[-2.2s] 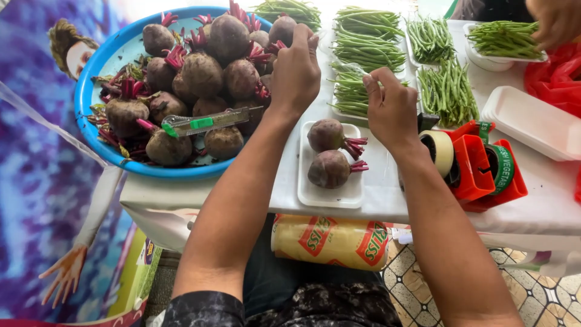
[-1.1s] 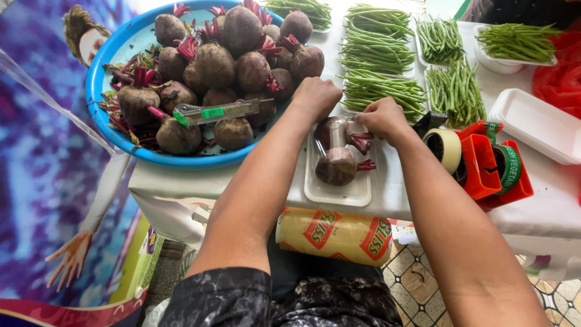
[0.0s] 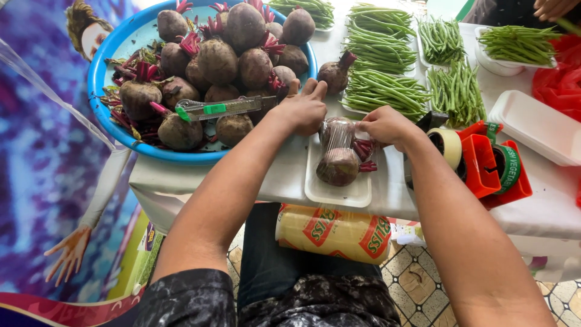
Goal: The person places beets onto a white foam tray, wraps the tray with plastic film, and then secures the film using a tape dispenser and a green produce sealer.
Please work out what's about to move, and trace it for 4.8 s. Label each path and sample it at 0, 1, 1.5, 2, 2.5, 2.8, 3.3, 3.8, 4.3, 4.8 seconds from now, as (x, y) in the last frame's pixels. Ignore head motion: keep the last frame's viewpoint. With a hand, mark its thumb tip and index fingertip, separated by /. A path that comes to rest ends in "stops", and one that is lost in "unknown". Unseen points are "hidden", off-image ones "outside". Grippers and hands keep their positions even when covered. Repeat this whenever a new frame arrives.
white foam tray with two beets: (340, 164) (342, 163) (342, 163) (341, 163) (339, 170) (342, 202) (337, 270) (334, 273) (334, 276) (331, 278)
yellow Bliss plastic film roll: (332, 233) (332, 233) (332, 233) (332, 233) (332, 233) (332, 233) (332, 233) (332, 233) (332, 233) (375, 264)
left hand: (316, 118)/(314, 121) (340, 119)/(324, 132) (320, 111)/(325, 125) (314, 117)/(322, 113) (308, 127)/(322, 120) (307, 153)/(323, 146) (305, 226)/(321, 217) (310, 237)/(321, 227) (348, 251)/(327, 236) (348, 263)/(323, 238)
right hand: (357, 124)/(359, 128) (365, 121)/(359, 124) (366, 120)/(358, 124) (366, 118)/(360, 122) (363, 128)/(357, 132) (370, 151)/(363, 154) (363, 216)/(351, 214) (363, 220)/(352, 232) (362, 225)/(354, 226) (364, 258)/(370, 228)

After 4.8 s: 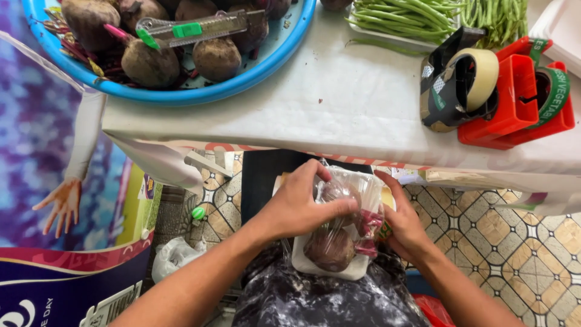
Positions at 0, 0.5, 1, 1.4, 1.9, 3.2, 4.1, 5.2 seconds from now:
white foam tray with two beets: (335, 223) (340, 219) (342, 239) (344, 254) (336, 275) (349, 127) (355, 103) (354, 111)
yellow Bliss plastic film roll: (382, 207) (337, 202) (339, 209) (338, 193) (342, 200) outside outside outside
left hand: (355, 209)/(327, 183) (356, 225)/(334, 174) (365, 212)/(343, 184) (366, 211)/(346, 195) (358, 231)/(346, 228) (377, 99)/(356, 77) (381, 85)/(349, 30) (391, 85)/(350, 49)
right hand: (371, 201)/(377, 170) (377, 199)/(378, 178) (387, 191)/(381, 185) (383, 192)/(386, 169) (385, 192)/(387, 186) outside outside outside

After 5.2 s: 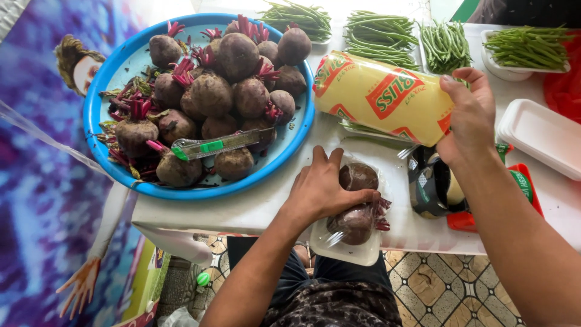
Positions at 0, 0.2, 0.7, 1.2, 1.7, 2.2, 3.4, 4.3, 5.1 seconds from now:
white foam tray with two beets: (349, 211) (347, 211) (340, 201) stops
clear and green utility knife: (221, 144) (221, 144) (221, 144) (234, 136) (377, 151) (351, 147) hidden (341, 146) (289, 150)
left hand: (377, 195)/(342, 157) (370, 192)/(328, 175) (337, 196)/(330, 174) (226, 144)/(225, 128) (363, 161)/(354, 161) (331, 157)/(333, 156) (308, 154)/(310, 145) (324, 160)/(329, 151) (274, 162)/(279, 147)

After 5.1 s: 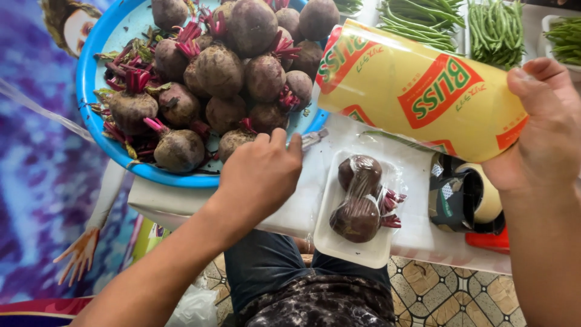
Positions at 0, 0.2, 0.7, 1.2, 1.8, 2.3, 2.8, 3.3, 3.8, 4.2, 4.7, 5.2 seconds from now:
yellow Bliss plastic film roll: (420, 92) (417, 90) (412, 91) (418, 91) (424, 98) (423, 93) (418, 88) (425, 86) (426, 84) (425, 75) (418, 67) (420, 60)
clear and green utility knife: (303, 142) (374, 159) (342, 151) (331, 157) (277, 151) (303, 183) (298, 160) (280, 191) stops
left hand: (286, 155)/(292, 138) (344, 174)/(348, 167) (320, 172)/(328, 150) (313, 176)/(317, 152) (259, 170)/(263, 152) (284, 205)/(294, 173) (311, 177)/(306, 175) (333, 123)/(339, 133) (332, 122)/(340, 130) (324, 124)/(332, 129) (377, 149)/(366, 135) (398, 138)/(406, 140)
right hand: (513, 77)/(534, 70) (513, 73)/(531, 66) (509, 73)/(526, 63) (516, 77)/(532, 71) (524, 84)/(542, 77) (529, 75)/(546, 69) (523, 73)/(542, 64) (531, 72)/(547, 67) (535, 71)/(548, 65) (535, 66)/(552, 57) (535, 56)/(551, 49) (539, 44)/(556, 36)

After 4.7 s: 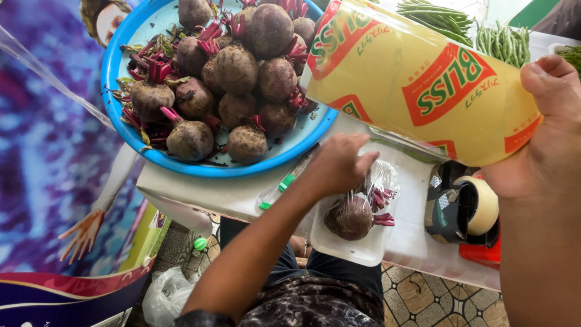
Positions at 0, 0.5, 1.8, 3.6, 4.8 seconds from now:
yellow Bliss plastic film roll: (421, 80) (423, 73) (455, 38) (123, 13) (131, 38)
left hand: (378, 156)/(369, 142) (400, 148)/(407, 151) (389, 137)/(400, 102) (158, 50)/outside (363, 190)/(334, 201)
right hand: (528, 76)/(545, 72) (532, 65)/(549, 60) outside (466, 170)/(480, 149) (386, 159)/(384, 155)

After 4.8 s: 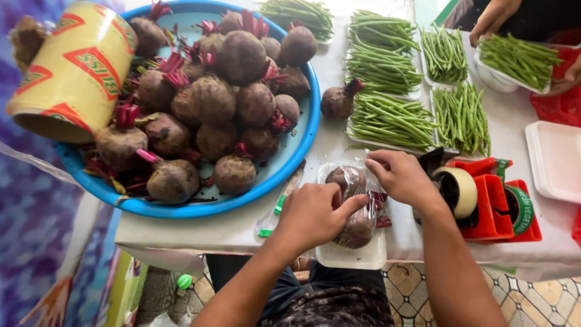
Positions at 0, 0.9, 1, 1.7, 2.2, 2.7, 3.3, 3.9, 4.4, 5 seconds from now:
white foam tray with two beets: (351, 216) (347, 211) (348, 210) (347, 205) (343, 203) (334, 209) (334, 208) (335, 202) (334, 208) (340, 217)
left hand: (361, 197)/(332, 212) (349, 167)/(348, 152) (347, 165)/(349, 147) (341, 157)/(337, 141) (335, 159)/(326, 134) (316, 157)/(317, 138) (321, 159)/(316, 145) (322, 158)/(319, 146) (321, 162)/(319, 157) (324, 174)/(319, 169)
right hand: (368, 161)/(364, 157) (367, 145)/(363, 148) (365, 144)/(361, 146) (359, 149)/(347, 145) (356, 175)/(338, 144) (340, 210)/(340, 150) (330, 153)/(318, 153) (334, 144)/(330, 145) (323, 150)/(316, 160) (345, 162)/(329, 165)

